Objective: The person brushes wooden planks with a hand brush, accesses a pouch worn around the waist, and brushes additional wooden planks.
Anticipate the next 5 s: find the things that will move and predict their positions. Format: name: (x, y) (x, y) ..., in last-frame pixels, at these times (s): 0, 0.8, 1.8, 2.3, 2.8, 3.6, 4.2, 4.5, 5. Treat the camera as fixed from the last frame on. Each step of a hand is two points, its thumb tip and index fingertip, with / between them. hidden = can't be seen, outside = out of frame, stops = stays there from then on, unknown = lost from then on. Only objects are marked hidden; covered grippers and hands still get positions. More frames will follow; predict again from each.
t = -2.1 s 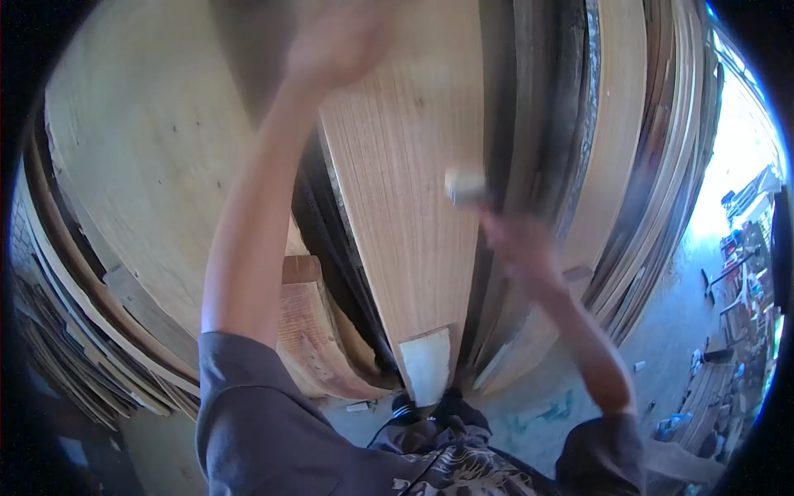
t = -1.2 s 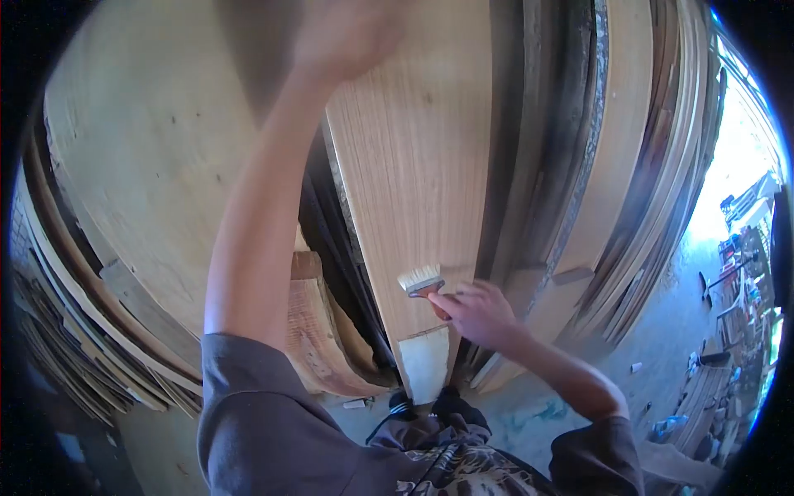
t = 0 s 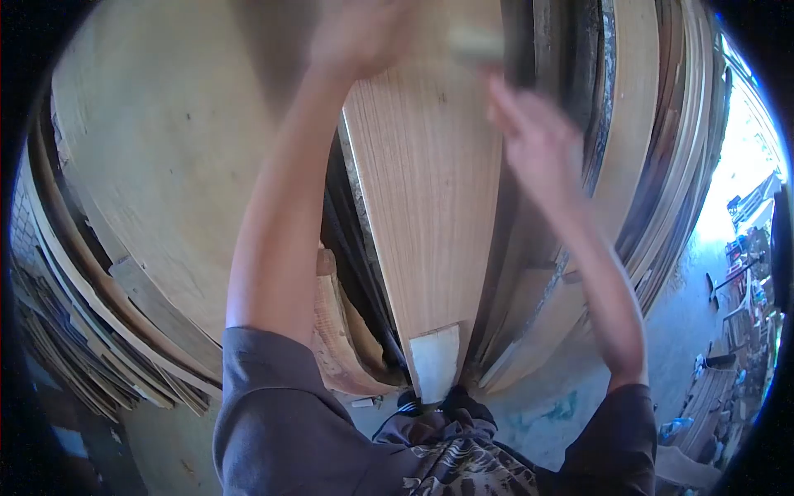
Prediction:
hand brush with pale bristles: (481, 57) (477, 182) (429, 294) (394, 160) (463, 364) (561, 386) (619, 394) (624, 392) (603, 375)
short whitish wooden board: (435, 362) (435, 362) (435, 362) (435, 362) (435, 362) (460, 385) (570, 400) (577, 387) (571, 342)
left hand: (415, 10)/outside (414, 11)/outside (412, 10)/outside (411, 11)/outside (426, 149)/(428, 116) (442, 379)/(442, 367) (571, 403)/(572, 394) (580, 380)/(578, 374) (580, 361)/(587, 338)
right hand: (501, 119)/(493, 85) (504, 236)/(492, 208) (449, 291)/(433, 278) (437, 233)/(413, 200) (491, 378)/(489, 370) (514, 393)/(513, 384) (594, 395)/(592, 391) (604, 376)/(605, 368) (578, 360)/(585, 335)

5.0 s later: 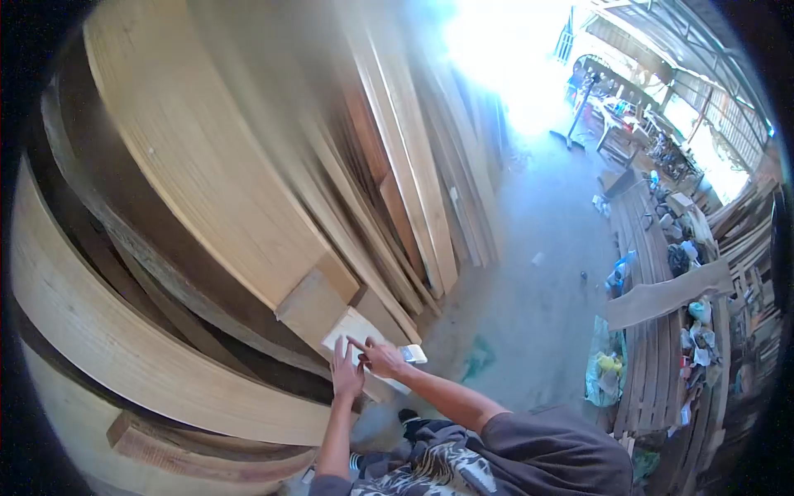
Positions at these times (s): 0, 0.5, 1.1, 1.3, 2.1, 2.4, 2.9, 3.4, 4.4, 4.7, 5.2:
hand brush with pale bristles: (411, 355) (363, 401) (317, 441) (307, 467) outside hidden hidden hidden hidden hidden hidden
short whitish wooden board: (360, 342) (363, 372) stops
left hand: (362, 363)/(349, 340) (311, 495)/(306, 491) outside outside outside unknown
right hand: (363, 362)/(350, 337) (355, 397)/(359, 392) (308, 438)/(320, 435) (298, 462)/(314, 461) outside unknown

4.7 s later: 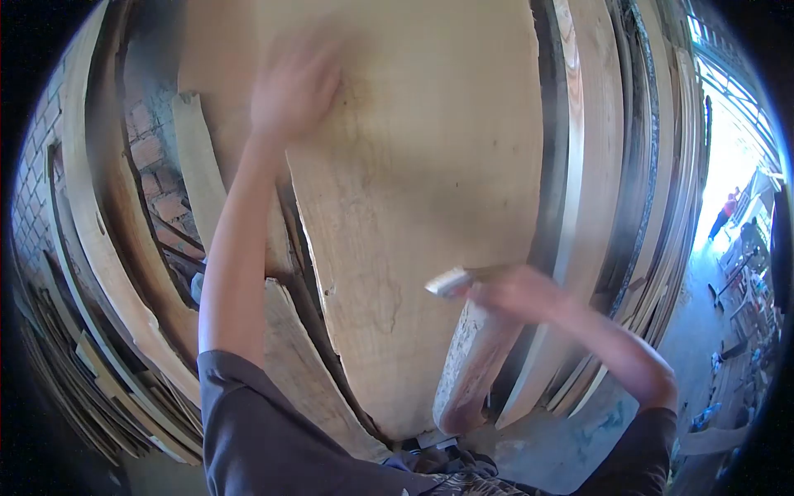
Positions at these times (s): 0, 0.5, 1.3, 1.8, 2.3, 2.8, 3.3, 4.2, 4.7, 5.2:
hand brush with pale bristles: (454, 284) (530, 143) (520, 103) (471, 273) (514, 56) (476, 123) (406, 290) (413, 249) (400, 181) outside
left hand: (333, 64)/(346, 31) (331, 66)/(344, 34) (333, 67)/(343, 36) (337, 70)/(345, 30) (350, 197)/(398, 164) outside/(226, 442) (342, 471)/(313, 419) (339, 111)/(352, 74) (360, 220)/(383, 178) outside
right hand: (484, 299)/(475, 289) (542, 185)/(543, 163) (525, 62)/(519, 54) (498, 309)/(487, 288) (538, 83)/(533, 69) (524, 135)/(517, 120) (438, 311)/(426, 300) (442, 251)/(442, 245) (436, 253)/(416, 220) outside

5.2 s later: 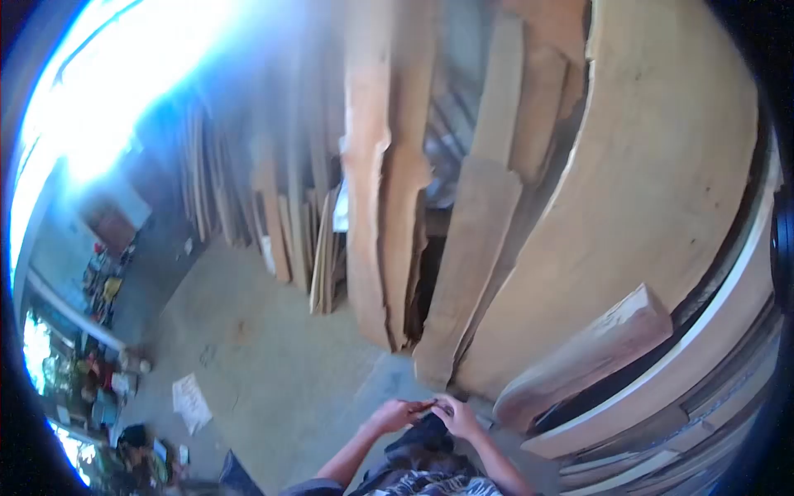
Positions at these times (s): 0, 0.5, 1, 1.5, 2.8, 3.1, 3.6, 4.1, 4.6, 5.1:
hand brush with pale bristles: (424, 408) (303, 482) (264, 413) (263, 361) (328, 51) (337, 88) (326, 50) (339, 111) (351, 62) (333, 51)
left hand: (415, 420)/(425, 403) (303, 478)/(301, 476) (259, 414)/(260, 412) (256, 371)/(257, 371) (314, 63)/(321, 55) (322, 103)/(332, 95) (322, 61)/(326, 56) (335, 107)/(342, 106) (347, 84)/(353, 79) (333, 55)/(338, 51)
right hand: (433, 411)/(434, 401) (427, 435)/(433, 431) (384, 391)/(389, 392) (385, 329)/(388, 326) (352, 148)/(359, 130) (366, 124)/(391, 107) (359, 130)/(390, 119) (351, 137)/(390, 119) stops

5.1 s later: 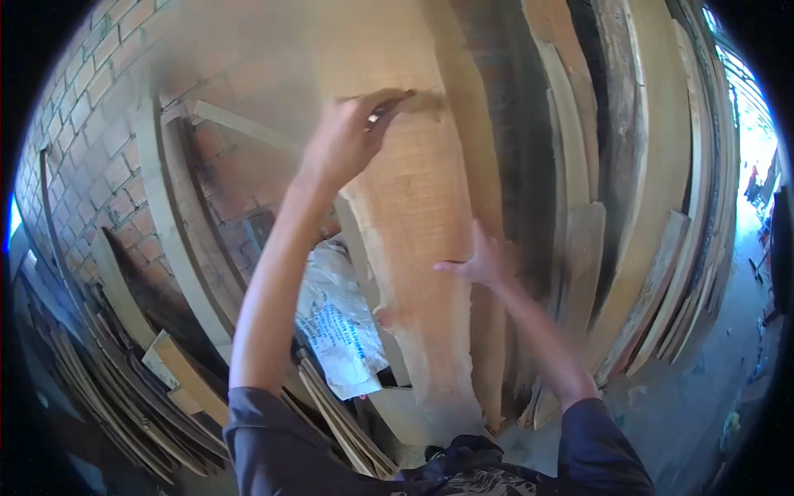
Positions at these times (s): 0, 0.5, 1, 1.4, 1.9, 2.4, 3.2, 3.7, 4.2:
hand brush with pale bristles: (391, 102) (420, 193) (426, 255) (358, 160) (339, 123) (386, 184) (377, 61) (418, 180) (455, 238)
left hand: (400, 110)/(405, 100) (416, 182)/(425, 171) (415, 270)/(428, 259) (350, 213)/(371, 193) (339, 162)/(354, 140) (400, 165)/(399, 161) (383, 75)/(385, 62) (420, 165)/(420, 160) (451, 279)/(456, 272)
right hand: (439, 270)/(477, 211) (437, 268)/(474, 214) (437, 269)/(477, 212) (437, 269)/(474, 210) (434, 268)/(470, 217) (435, 268)/(472, 214) (438, 267)/(475, 209) (440, 267)/(474, 209) (457, 267)/(485, 208)

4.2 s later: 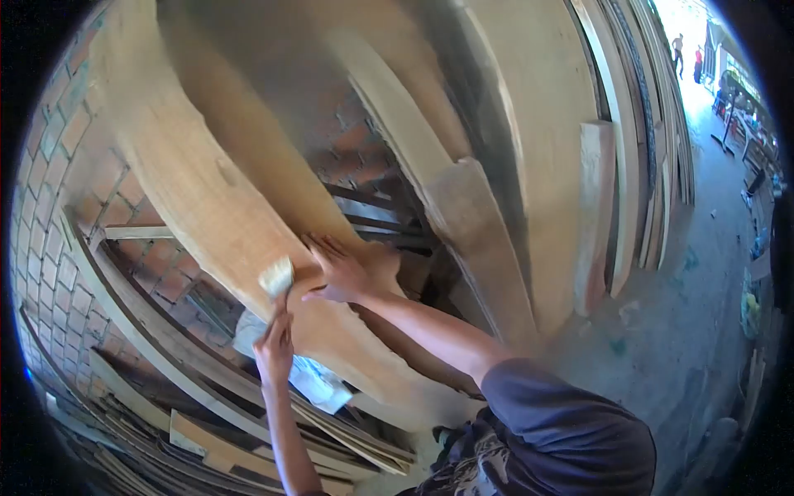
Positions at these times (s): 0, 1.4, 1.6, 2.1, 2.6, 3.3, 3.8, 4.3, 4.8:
hand brush with pale bristles: (278, 283) (541, 448) (562, 460) (591, 381) (601, 278) (541, 7) outside outside (577, 43)
left hand: (288, 319)/(288, 312) (537, 445)/(531, 446) (555, 453)/(551, 455) (587, 380)/(583, 380) (601, 279)/(598, 280) (557, 42)/(560, 31) outside outside (570, 28)/(565, 31)
right hand: (305, 299)/(309, 236) (668, 400)/(665, 404) (680, 405)/(678, 411) (662, 310)/(660, 309) (612, 116)/(609, 95) (571, 88)/(567, 63) (571, 87)/(567, 63) unknown

